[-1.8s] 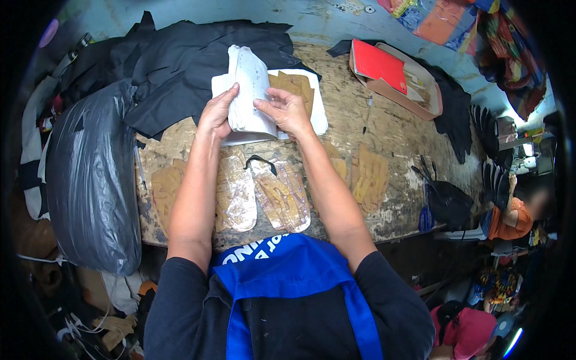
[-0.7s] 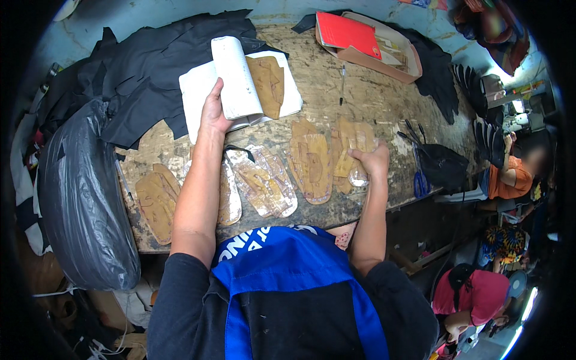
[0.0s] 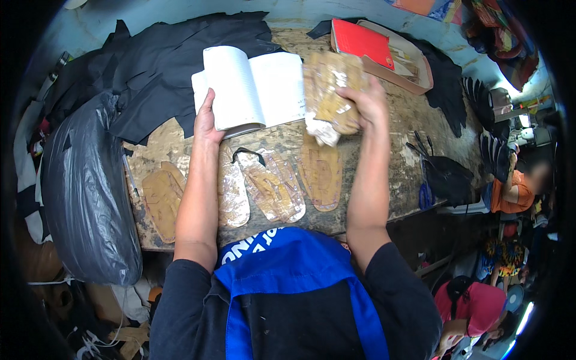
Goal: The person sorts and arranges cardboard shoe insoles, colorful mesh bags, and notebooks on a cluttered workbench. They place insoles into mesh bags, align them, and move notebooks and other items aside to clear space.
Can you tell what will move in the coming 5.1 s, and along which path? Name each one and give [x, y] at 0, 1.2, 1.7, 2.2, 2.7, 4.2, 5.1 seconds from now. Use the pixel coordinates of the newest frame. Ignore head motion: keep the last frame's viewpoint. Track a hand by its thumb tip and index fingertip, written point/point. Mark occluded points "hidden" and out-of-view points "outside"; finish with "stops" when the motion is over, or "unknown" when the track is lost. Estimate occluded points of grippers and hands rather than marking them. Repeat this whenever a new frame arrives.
stack of cardboard shoe patterns: [320, 173] [312, 166] [275, 83] [275, 87] hidden hidden hidden
stack of cardboard shoe patterns: [274, 186] [274, 186] [274, 186] [268, 184] [273, 187] [275, 87] [275, 87]
small black strap: [248, 152] [248, 152] [248, 152] [248, 152] [248, 152] [273, 14] hidden
left hand: [211, 88]/[225, 84] [207, 100]/[223, 93] [205, 101]/[223, 92] [206, 99]/[223, 90] [207, 97]/[223, 90] [216, 88]/[229, 84] [246, 66]/[259, 69]
right hand: [339, 90]/[353, 75] [309, 170]/[330, 150] [268, 78]/[291, 65] [263, 195]/[292, 159] [266, 193]/[287, 165] [282, 15]/[285, 6] [288, 211]/[298, 208]

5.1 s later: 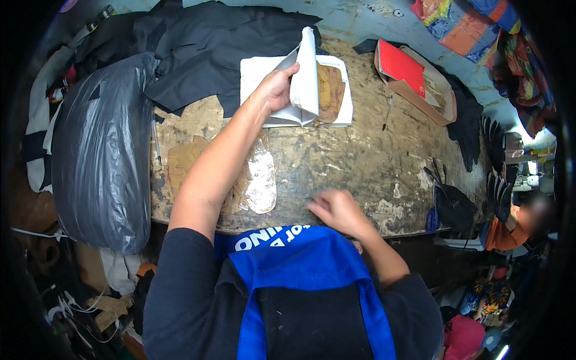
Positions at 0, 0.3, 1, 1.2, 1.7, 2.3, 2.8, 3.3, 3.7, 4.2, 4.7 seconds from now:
yellow notebook with white pages: [297, 85] [302, 86] [300, 87] [301, 83] [290, 85] [297, 80] [293, 76] [296, 86] [294, 89] [321, 84] [322, 94]
stack of cardboard shoe patterns: [255, 177] [250, 176] [248, 167] [269, 166] [320, 82] hidden hidden hidden hidden hidden hidden
stack of cardboard shoe patterns: [184, 164] [184, 164] [184, 164] [184, 164] [184, 164] [184, 164] [184, 164] [199, 187] [197, 169] stops
left hand: [300, 64]/[309, 70] [302, 63]/[308, 72] [281, 63]/[289, 71] [270, 69]/[280, 75] [267, 72]/[277, 74] [287, 71]/[296, 74] [288, 73]/[294, 79] [270, 69]/[274, 78] [236, 71]/[234, 90] [334, 134]/[322, 102] [338, 143]/[329, 111]
right hand: [312, 208]/[321, 207] [251, 175]/[274, 144] [247, 173]/[261, 145] [266, 167]/[274, 132] [311, 73]/[334, 55] [301, 97]/[330, 71] [295, 99]/[318, 87] [197, 226]/[177, 191] [270, 145]/[283, 144] [358, 74]/[334, 88] [400, 90]/[399, 104]

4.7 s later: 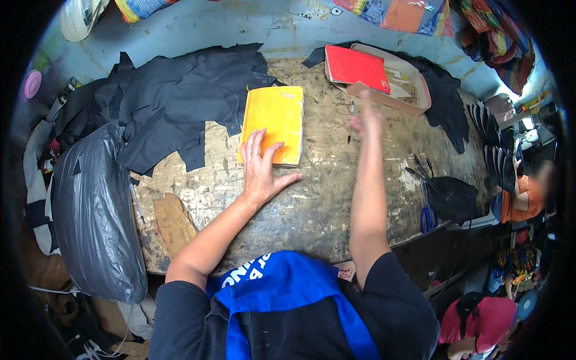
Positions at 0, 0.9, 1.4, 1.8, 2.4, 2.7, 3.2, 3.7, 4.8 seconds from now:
cardboard box with red notebook: [377, 78] [370, 108] [372, 135] [268, 161] [104, 299] [75, 301] [48, 238] [42, 217] [41, 210]
left hand: [298, 171]/[281, 142] [348, 82]/[328, 78] [329, 101]/[335, 102] [220, 205]/[228, 189] [148, 321]/[123, 288] [119, 328]/[101, 305] [62, 265]/[59, 256] [51, 242]/[50, 234] [53, 221]/[51, 232]
right hand: [359, 94]/[364, 107] [383, 141]/[382, 134] [397, 170]/[397, 147] [338, 166]/[324, 139] [161, 317]/[117, 221] [121, 314]/[82, 258] [107, 251]/[96, 234] [111, 252]/[98, 236] [111, 253]/[99, 238]

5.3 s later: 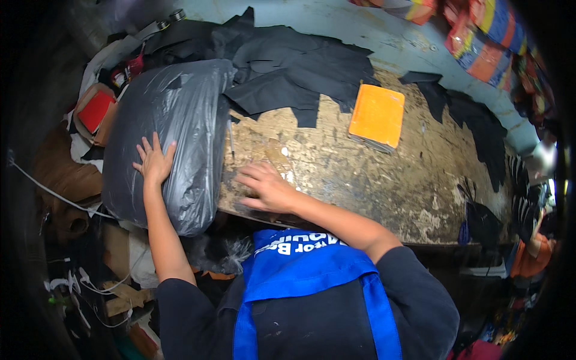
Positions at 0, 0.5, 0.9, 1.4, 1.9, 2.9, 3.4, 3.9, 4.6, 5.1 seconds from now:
stack of cardboard shoe patterns: [273, 162] [272, 169] [271, 169] [271, 170] [271, 169] [286, 164] [301, 167] [302, 157] [253, 179] [253, 179]
left hand: [174, 144]/[153, 134] [286, 195]/[266, 175] [286, 194]/[265, 174] [286, 193]/[269, 176] [287, 193]/[266, 175] [304, 195]/[282, 165] [214, 191]/[192, 187] [140, 206]/[139, 228] [157, 201]/[164, 209] [157, 203]/[160, 208]
right hand: [246, 201]/[242, 179] [380, 255]/[387, 252] [383, 247]/[387, 249] [380, 262]/[388, 263] [427, 241]/[428, 252] [393, 171]/[409, 166] [334, 169]/[341, 156] [278, 207]/[272, 179] [218, 187]/[195, 133] [178, 127]/[182, 92]

